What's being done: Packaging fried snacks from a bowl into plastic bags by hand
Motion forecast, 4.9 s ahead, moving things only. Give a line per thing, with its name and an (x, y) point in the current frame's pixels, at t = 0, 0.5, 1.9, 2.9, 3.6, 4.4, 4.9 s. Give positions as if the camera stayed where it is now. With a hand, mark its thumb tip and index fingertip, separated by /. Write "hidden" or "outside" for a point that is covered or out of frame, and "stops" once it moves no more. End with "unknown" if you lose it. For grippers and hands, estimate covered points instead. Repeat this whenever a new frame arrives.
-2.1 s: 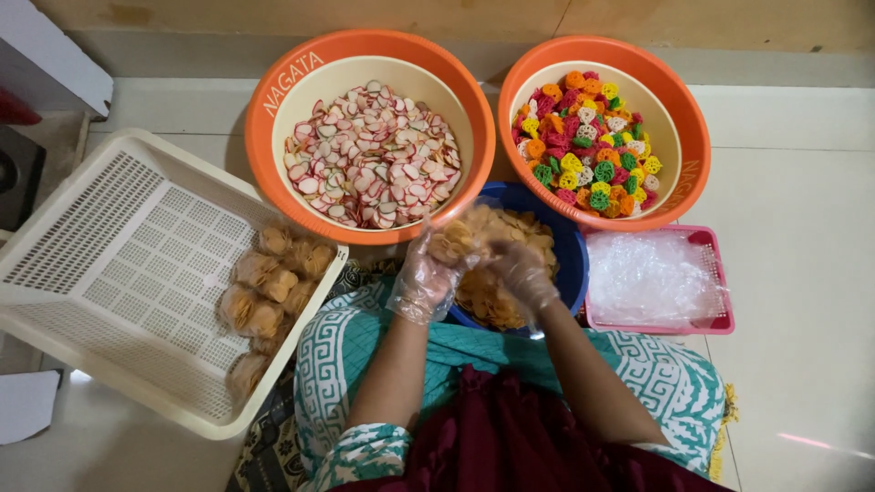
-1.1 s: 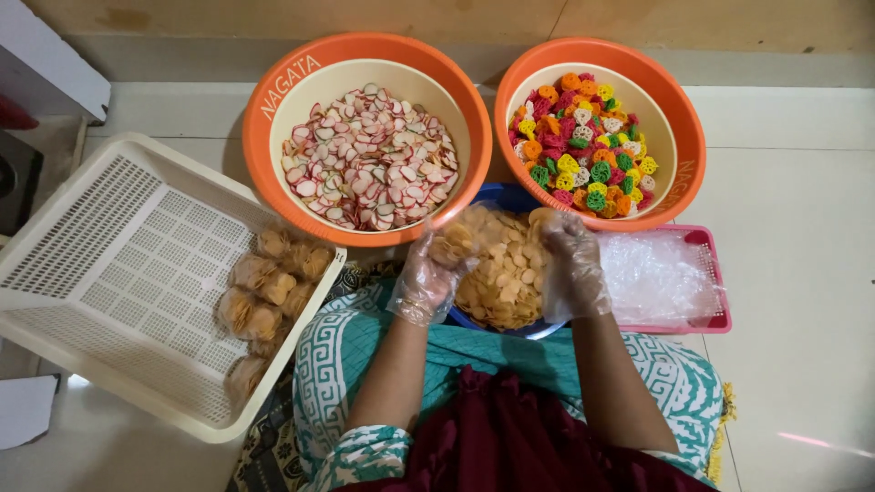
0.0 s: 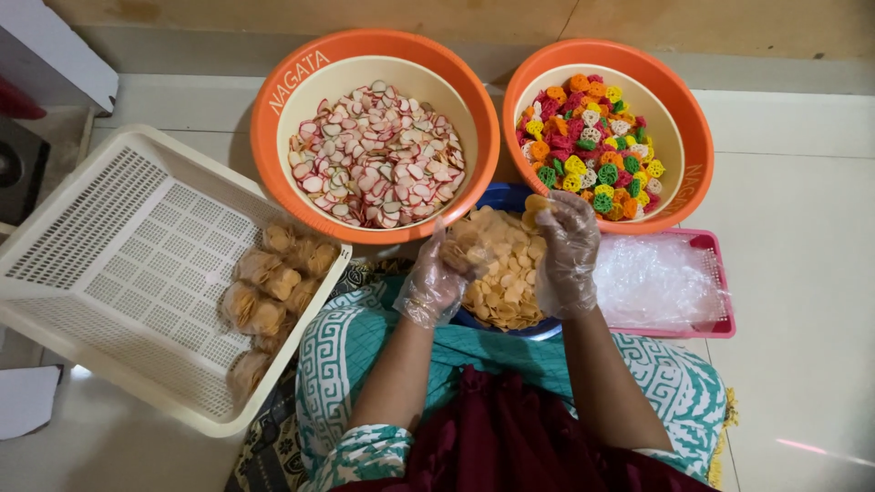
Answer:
small stack of tan chips: (537, 210) (507, 241) hidden hidden hidden hidden hidden
left hand: (444, 210)/(460, 233) (439, 216)/(452, 236) (440, 215)/(458, 241) (437, 218)/(460, 219) (431, 225)/(456, 226) (433, 227)/(463, 222) (445, 222)/(472, 223)
right hand: (531, 209)/(548, 193) (496, 253)/(506, 238) (491, 250)/(501, 246) (453, 296)/(457, 270) (461, 278)/(466, 276) (497, 241)/(504, 231) (536, 219)/(530, 214)

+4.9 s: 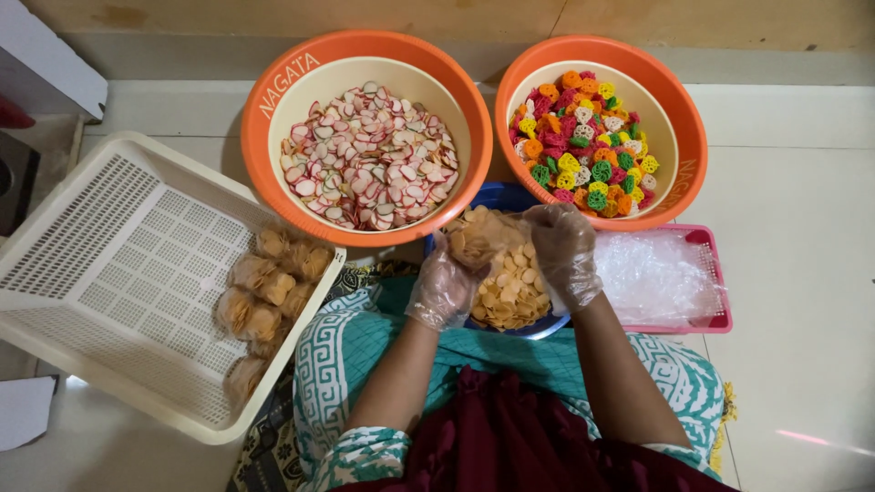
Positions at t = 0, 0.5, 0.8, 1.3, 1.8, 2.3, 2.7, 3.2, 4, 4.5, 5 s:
clear plastic bag of tan chips: (477, 242) (475, 234) (472, 225) (471, 228) (472, 228) (473, 232) (472, 233) (474, 227) (474, 227) (475, 233) (474, 236)
small stack of tan chips: hidden hidden hidden hidden (549, 223) (508, 220) hidden hidden hidden hidden hidden
small stack of tan chips: hidden hidden hidden hidden hidden hidden hidden hidden (521, 255) (516, 209) hidden
left hand: (439, 223)/(467, 223) (449, 232)/(459, 220) (469, 242)/(454, 221) (469, 236)/(458, 227) (472, 232)/(458, 223) (472, 233)/(461, 225) (468, 231)/(462, 225) (455, 238)/(451, 225) stops
right hand: (530, 218)/(524, 213) (501, 269)/(514, 247) (497, 286)/(504, 275) (509, 289)/(512, 293) (539, 219)/(543, 234) (489, 226)/(505, 194) (497, 214)/(508, 190) (470, 297)/(489, 278) (517, 262)/(514, 248) (516, 206)/(515, 171) (501, 202)/(499, 167)

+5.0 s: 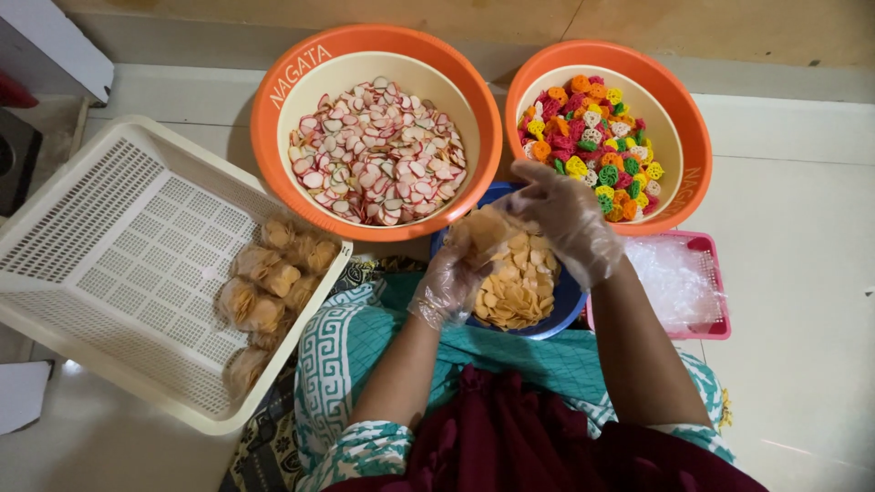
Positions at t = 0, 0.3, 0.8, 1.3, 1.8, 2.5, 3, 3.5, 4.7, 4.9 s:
small stack of tan chips: hidden hidden hidden (533, 279) (551, 206) (527, 207) hidden hidden hidden hidden
left hand: (469, 236)/(469, 231) (462, 237)/(461, 222) (459, 235)/(459, 222) (462, 234)/(462, 217) (471, 238)/(471, 223) (474, 232)/(472, 233) (463, 229)/(473, 226) (457, 220)/(473, 220) (446, 218)/(466, 213) (443, 219)/(464, 213)
right hand: (513, 199)/(512, 163) (522, 257)/(534, 245) (517, 293)/(520, 293) (530, 276)/(533, 272) (547, 210)/(550, 183) (513, 218)/(508, 194) (509, 238)/(512, 213) (522, 222)/(520, 221) (514, 294)/(515, 291) (515, 285)/(518, 285)

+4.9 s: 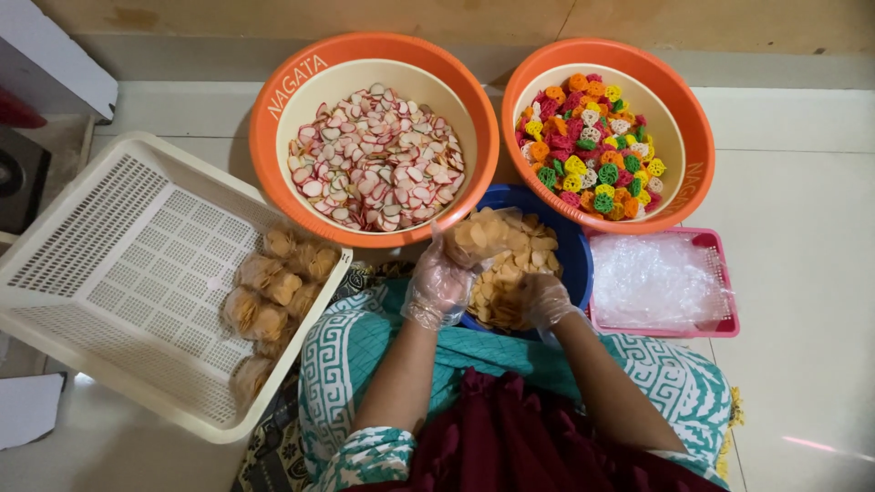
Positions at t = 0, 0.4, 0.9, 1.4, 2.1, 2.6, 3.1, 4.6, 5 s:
small stack of tan chips: hidden (555, 252) (548, 201) (507, 226) hidden hidden hidden hidden hidden
small stack of tan chips: hidden hidden hidden hidden hidden hidden hidden (558, 219) (509, 220)
right hand: (517, 289)/(520, 290) (549, 258)/(554, 249) (541, 192)/(558, 188) (494, 230)/(511, 221) (490, 236)/(502, 227) (500, 235)/(500, 220) (565, 230)/(560, 234) (537, 220)/(537, 204) (515, 232)/(504, 216)

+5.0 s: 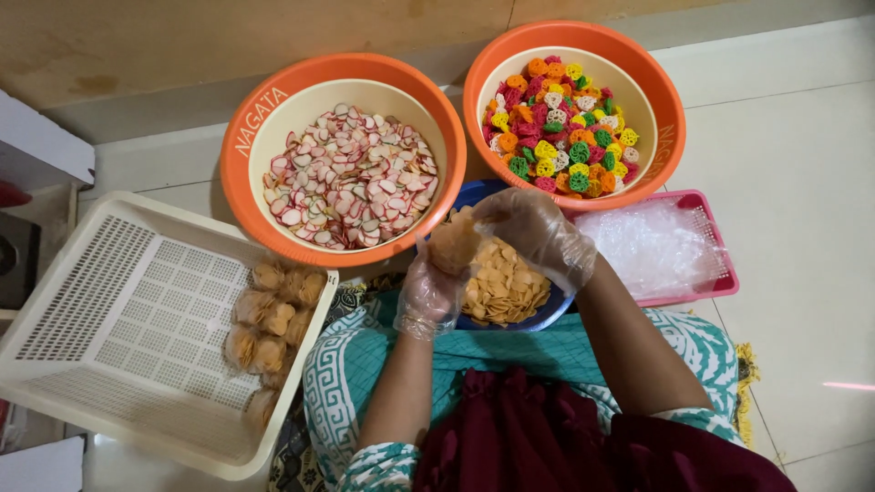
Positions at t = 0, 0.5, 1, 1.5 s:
right hand: (482, 230)/(469, 216) (479, 218)/(468, 215) (485, 211)/(455, 211) (472, 235)/(475, 208)

